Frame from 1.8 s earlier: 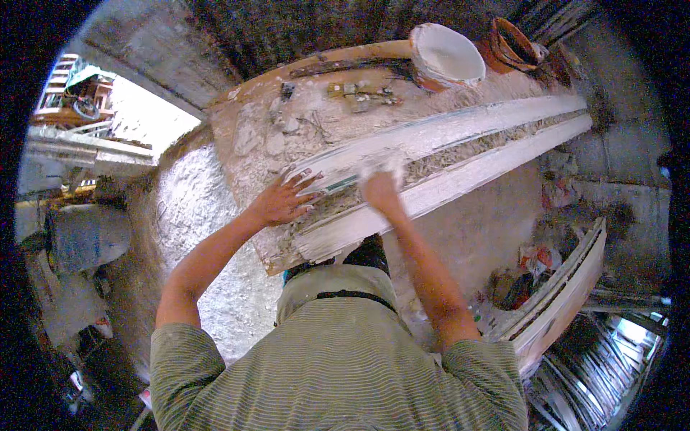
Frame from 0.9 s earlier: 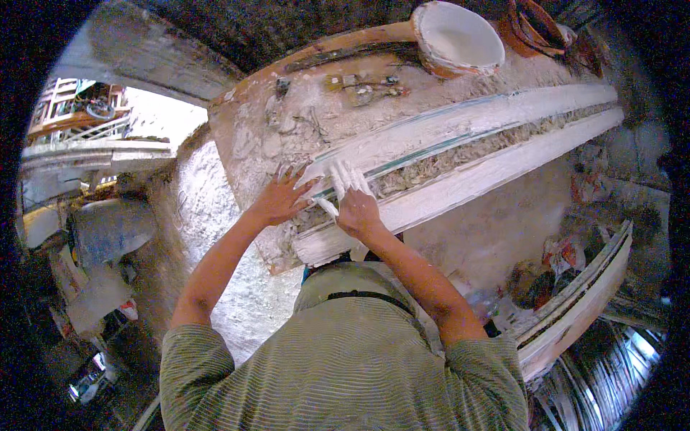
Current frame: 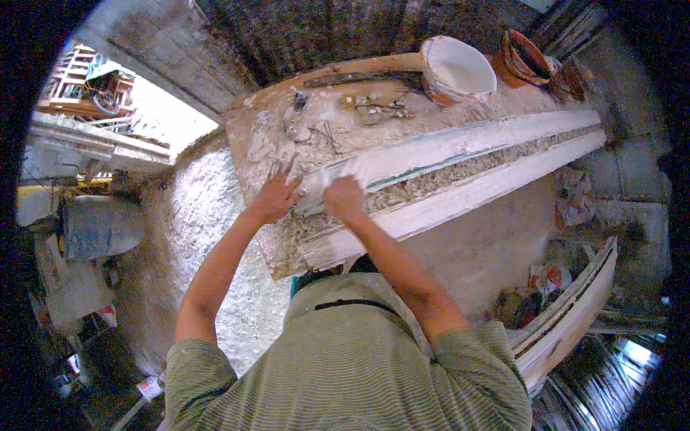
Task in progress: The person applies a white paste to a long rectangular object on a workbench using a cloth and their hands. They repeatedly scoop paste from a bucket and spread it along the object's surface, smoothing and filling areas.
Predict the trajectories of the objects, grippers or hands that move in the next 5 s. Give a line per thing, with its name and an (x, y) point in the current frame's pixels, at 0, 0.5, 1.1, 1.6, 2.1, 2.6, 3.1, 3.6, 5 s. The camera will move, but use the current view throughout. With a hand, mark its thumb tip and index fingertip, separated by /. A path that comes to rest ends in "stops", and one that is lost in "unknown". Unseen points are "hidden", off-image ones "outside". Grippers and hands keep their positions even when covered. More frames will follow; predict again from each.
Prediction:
left hand: (301, 192)/(305, 169) (330, 214)/(340, 198) (474, 160)/(480, 150) (491, 153)/(493, 145) (520, 141)/(519, 129) (373, 201)/(374, 176) (360, 202)/(368, 182) (421, 180)/(427, 168) (476, 160)/(475, 137)
right hand: (328, 192)/(336, 192) (401, 184)/(407, 184) (486, 148)/(485, 154) (496, 156)/(496, 159) (530, 148)/(531, 146) (397, 193)/(410, 195) (472, 158)/(478, 158) (436, 154)/(437, 156) (522, 129)/(522, 131)

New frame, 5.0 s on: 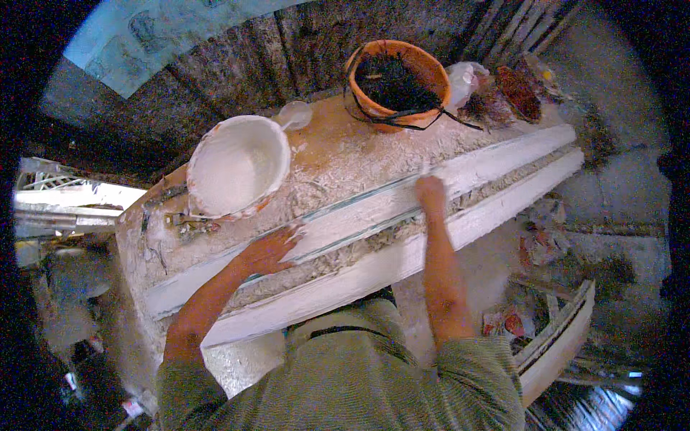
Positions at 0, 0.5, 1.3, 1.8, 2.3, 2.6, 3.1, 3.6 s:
left hand: (294, 267)/(301, 234) (460, 201)/(461, 174) (272, 277)/(273, 246) (316, 258)/(323, 223) (453, 195)/(451, 169) (513, 177)/(511, 158) (423, 225)/(430, 197) (284, 279)/(291, 260)
right hand: (417, 187)/(421, 188) (501, 162)/(502, 168) (344, 245)/(352, 240) (373, 219)/(381, 219) (488, 159)/(489, 162) (527, 158)/(527, 163) (444, 189)/(449, 188) (331, 265)/(351, 248)

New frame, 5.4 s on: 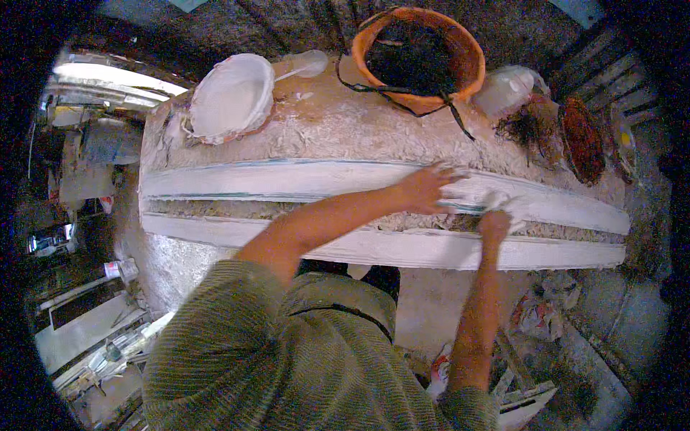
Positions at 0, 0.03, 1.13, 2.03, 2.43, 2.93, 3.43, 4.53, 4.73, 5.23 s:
left hand: (451, 214)/(462, 198) (434, 213)/(447, 197) (310, 201)/(326, 190) (496, 205)/(505, 194) (467, 211)/(479, 202) (520, 223)/(528, 211) (599, 232)/(599, 222) (586, 224)/(587, 212) (569, 222)/(570, 205) (578, 238)/(577, 217)
right hand: (492, 209)/(503, 204) (479, 207)/(494, 203) (366, 204)/(378, 196) (491, 216)/(496, 213) (541, 200)/(541, 201) (530, 213)/(531, 214) (607, 229)/(608, 228) (591, 227)/(591, 225) (590, 238)/(590, 233) (597, 230)/(591, 232)

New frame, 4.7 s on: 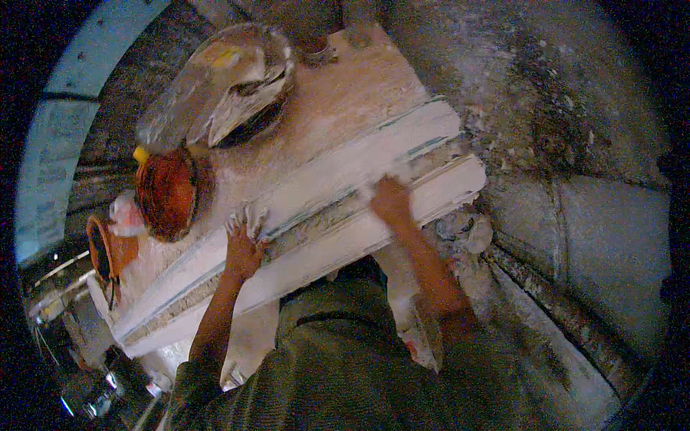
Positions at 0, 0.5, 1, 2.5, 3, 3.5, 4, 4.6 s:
left hand: (268, 236)/(264, 212) (258, 264)/(245, 240) (251, 271)/(240, 253) (166, 278)/(157, 267) (169, 289)/(167, 281) (155, 296)/(152, 289) (175, 304)/(168, 282) (214, 269)/(209, 242)
right hand: (376, 197)/(382, 185) (354, 192)/(359, 195) (453, 127)/(461, 120) (243, 230)/(239, 218) (260, 229)/(265, 213) (182, 303)/(189, 281) (238, 249)/(247, 241) (249, 228)/(256, 221)

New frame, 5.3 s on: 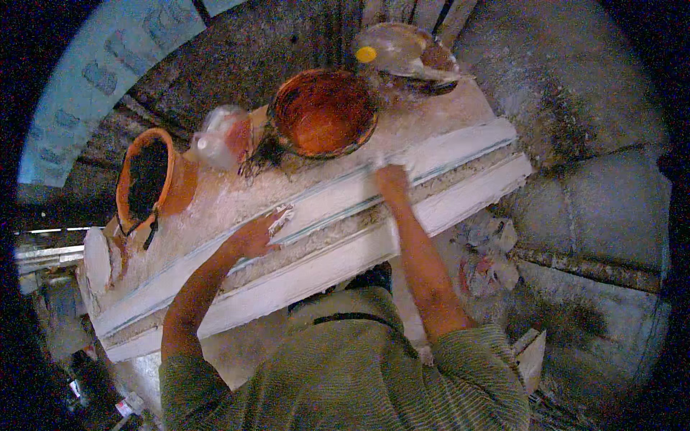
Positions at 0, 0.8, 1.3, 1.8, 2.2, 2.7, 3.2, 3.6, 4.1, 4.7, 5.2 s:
left hand: (284, 247)/(287, 215) (466, 168)/(465, 144) (359, 224)/(366, 189) (330, 227)/(334, 194) (419, 182)/(418, 154) (512, 144)/(508, 133) (444, 199)/(448, 174) (315, 252)/(324, 236) (418, 201)/(428, 187) (502, 155)/(502, 146) (446, 192)/(445, 178)
right hand: (381, 176)/(387, 176) (477, 142)/(479, 144) (402, 187)/(408, 183) (364, 192)/(375, 187) (484, 140)/(484, 141) (505, 150)/(506, 149) (455, 181)/(458, 175) (361, 233)/(377, 202) (442, 210)/(447, 209) (500, 175)/(502, 172) (475, 173)/(478, 164)

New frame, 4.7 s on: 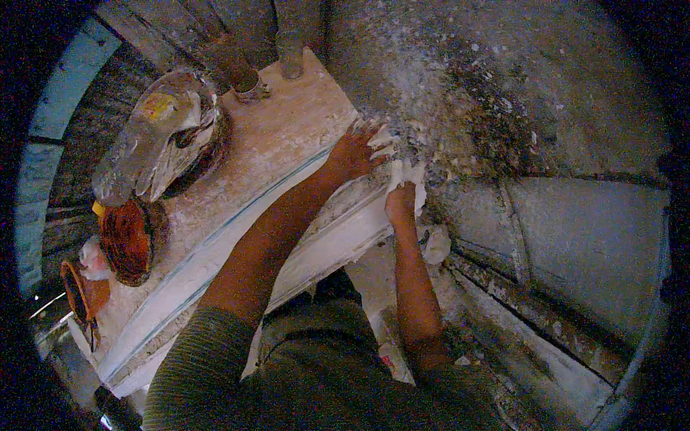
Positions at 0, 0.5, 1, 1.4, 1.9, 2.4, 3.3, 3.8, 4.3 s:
left hand: (383, 160)/(387, 144) (285, 241)/(289, 218) (398, 151)/(397, 136) (352, 172)/(347, 151) (266, 229)/(261, 210) (231, 258)/(222, 243) (233, 271)/(219, 255) (226, 310)/(210, 303) (191, 358)/(181, 352)
right hand: (388, 185)/(394, 178) (355, 186)/(362, 172) (423, 149)/(429, 141) (381, 162)/(388, 151) (323, 217)/(324, 200) (338, 184)/(346, 176) (356, 169)/(370, 159) (345, 150)/(357, 134) (264, 217)/(266, 204)

